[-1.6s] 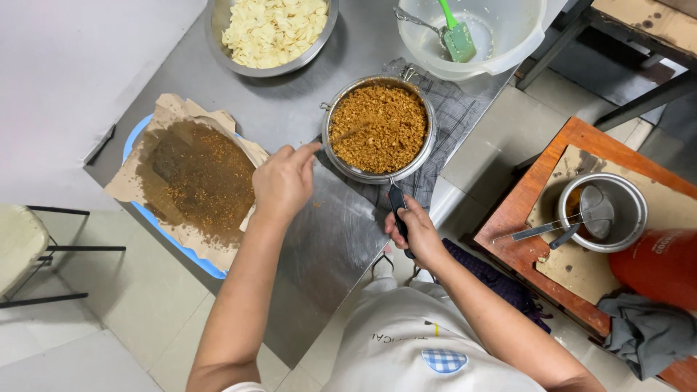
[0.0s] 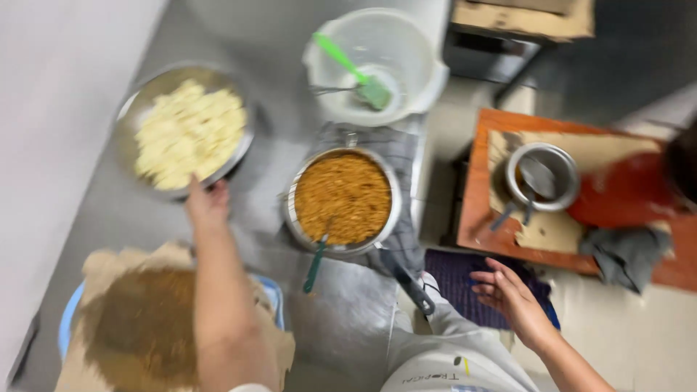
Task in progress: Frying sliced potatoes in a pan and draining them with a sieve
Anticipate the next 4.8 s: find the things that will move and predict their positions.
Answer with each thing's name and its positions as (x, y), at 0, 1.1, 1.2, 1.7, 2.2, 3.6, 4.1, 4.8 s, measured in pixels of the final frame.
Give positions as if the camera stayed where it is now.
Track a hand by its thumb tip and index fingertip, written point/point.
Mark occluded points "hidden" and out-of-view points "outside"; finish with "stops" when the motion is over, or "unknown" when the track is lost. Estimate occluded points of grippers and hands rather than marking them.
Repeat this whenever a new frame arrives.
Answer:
steel bowl of potato slices: (185, 131) (342, 199) (446, 233) (646, 323) (590, 280) (620, 272) (569, 266) (498, 170)
large metal spoon: (340, 89) (340, 89) (340, 89) (340, 89) (340, 89) (340, 89) (351, 90) (358, 56)
left hand: (192, 170)/(204, 172) (339, 367)/(330, 318) (391, 338)/(383, 315) (552, 328)/(532, 313) (388, 129)/(368, 114) (483, 202)/(447, 161) (329, 97)/(328, 93) (320, 97)/(324, 88)
right hand: (498, 274)/(487, 260) (595, 327)/(561, 279) (649, 348)/(598, 291) (649, 373)/outside (612, 346)/(598, 323) (649, 343)/(655, 360) (600, 336)/(596, 330) (530, 220)/(533, 205)

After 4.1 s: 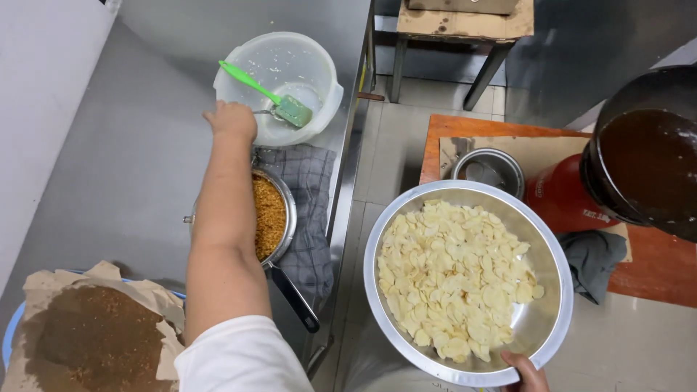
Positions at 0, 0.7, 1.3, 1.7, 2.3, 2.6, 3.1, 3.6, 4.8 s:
steel bowl of potato slices: (468, 281) (395, 188) (372, 152) (358, 129) (352, 113) (338, 96) (327, 95) stops
large metal spoon: (265, 112) (233, 87) (253, 92) (246, 109) (234, 94) (210, 93) (238, 71) (251, 57) (209, 64)
green silicone spatula: (269, 95) (269, 95) (269, 95) (269, 95) (269, 95) (269, 95) (269, 95) (220, 87) (169, 81)
left hand: (241, 120)/(246, 116) (199, 127)/(207, 118) (227, 117)/(236, 116) (219, 114)/(227, 116) (213, 131)/(218, 119) (201, 133)/(204, 126) (237, 127)/(222, 108) (203, 98)/(207, 100) (162, 111)/(166, 105)
right hand: (504, 351)/(504, 344) (424, 235)/(439, 219) (404, 195)/(418, 183) (388, 167)/(404, 157) (377, 146)/(388, 145) (366, 126)/(378, 132) (263, 111)/(259, 110) (269, 79)/(265, 84) (232, 83)/(231, 81)

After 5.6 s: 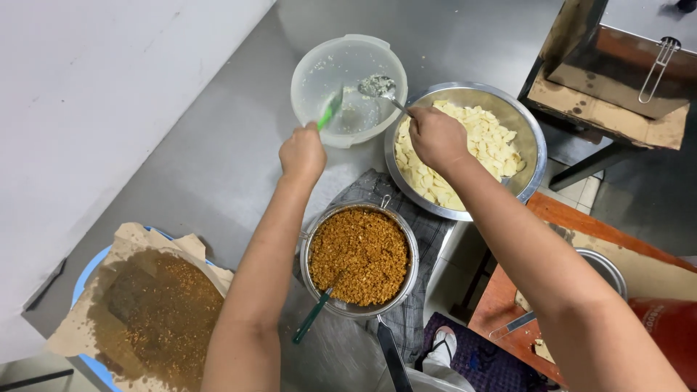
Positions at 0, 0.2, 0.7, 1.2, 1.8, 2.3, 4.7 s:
steel bowl of potato slices: (465, 151) (465, 151) (465, 151) (465, 151) (465, 151) (465, 151) (507, 232)
large metal spoon: (390, 97) (391, 100) (395, 92) (384, 100) (396, 106) (401, 102) (462, 244)
green silicone spatula: (329, 113) (340, 91) (325, 95) (377, 99) (366, 86) (333, 91) (346, 130)
left hand: (308, 136)/(310, 129) (323, 135)/(326, 116) (316, 136)/(317, 118) (338, 140)/(355, 118) (337, 132)/(348, 109) (318, 128)/(322, 114) (428, 291)/(429, 263)
right hand: (412, 120)/(407, 115) (414, 121)/(410, 119) (422, 120)/(416, 112) (413, 123)/(408, 117) (425, 126)/(418, 117) (432, 129)/(425, 118) (527, 316)/(533, 313)

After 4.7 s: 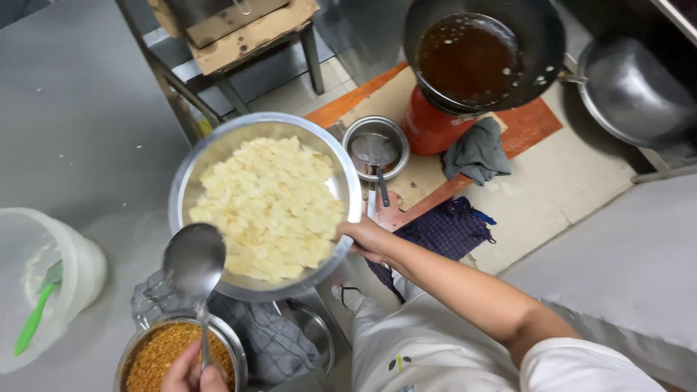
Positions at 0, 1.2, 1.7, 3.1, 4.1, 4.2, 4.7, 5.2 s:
steel bowl of potato slices: (265, 206) (513, 244) (529, 237) (589, 194) (641, 210) (636, 208) (623, 190) (614, 190)
large metal spoon: (200, 294) (457, 242) (513, 245) (579, 147) (468, 36) (478, 30) (561, 143) (571, 204)
left hand: (211, 363)/(195, 340) (440, 265)/(446, 259) (494, 257)/(495, 254) (550, 154)/(553, 154) (439, 63)/(447, 57) (441, 68)/(450, 54) (522, 167)/(538, 155) (542, 219)/(543, 218)
right hand: (336, 238)/(337, 230) (564, 297)/(557, 278) (574, 296)/(572, 281) (650, 273)/(637, 245) outside/(692, 260) outside/(690, 255) (677, 263)/(663, 255) (675, 254)/(660, 247)

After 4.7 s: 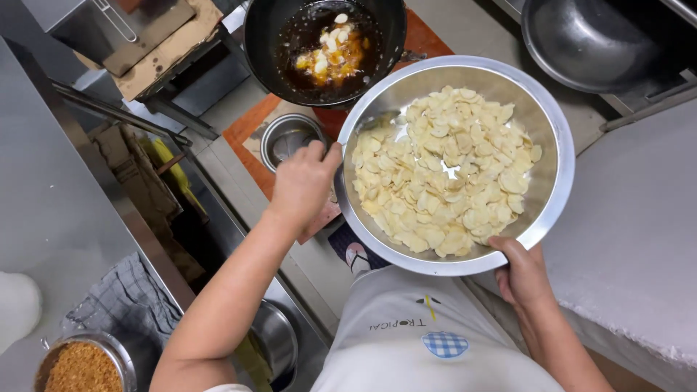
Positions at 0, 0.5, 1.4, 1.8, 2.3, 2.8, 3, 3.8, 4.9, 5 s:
steel bowl of potato slices: (455, 164) (443, 167) (432, 150) (435, 129) (472, 150) (457, 150) (443, 154) (420, 173) (467, 151) (468, 152)
large metal spoon: (359, 133) (376, 191) (361, 149) (328, 92) (289, 47) (338, 40) (365, 108) (393, 184) (298, 52) (300, 39)
left hand: (327, 162)/(338, 148) (346, 209)/(353, 207) (327, 166)/(336, 159) (299, 113)/(305, 106) (269, 70)/(275, 66) (298, 86)/(310, 74) (333, 139)/(343, 126) (363, 197)/(375, 191) (275, 88)/(286, 74) (275, 81)/(284, 65)
right hand: (491, 233)/(493, 225) (484, 225)/(485, 218) (482, 208)/(482, 208) (478, 189)/(477, 192) (511, 219)/(518, 185) (496, 222)/(503, 193) (473, 224)/(482, 191) (465, 228)/(470, 202) (505, 217)/(512, 185) (506, 218)/(512, 183)

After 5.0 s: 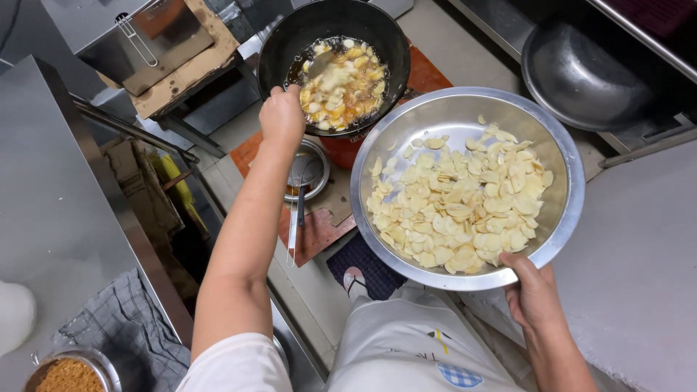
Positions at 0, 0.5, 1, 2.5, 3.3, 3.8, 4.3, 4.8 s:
steel bowl of potato slices: (467, 188) (459, 175) (447, 177) (462, 185) (435, 171) (425, 183) (437, 177) (454, 175)
large metal spoon: (311, 74) (375, 139) (423, 224) (314, 84) (409, 176) (429, 204) (387, 176) (319, 105)
left hand: (286, 111)/(295, 97) (338, 174)/(349, 160) (389, 237)/(401, 231) (296, 107)/(299, 105) (384, 210)/(396, 195) (398, 222)/(412, 213) (358, 198)/(370, 187) (302, 127)/(310, 117)
right hand: (503, 254)/(509, 220) (494, 237)/(504, 209) (473, 238)/(481, 215) (485, 249)/(491, 221) (460, 239)/(478, 211) (454, 250)/(475, 215) (472, 230)/(473, 227) (489, 244)/(494, 218)

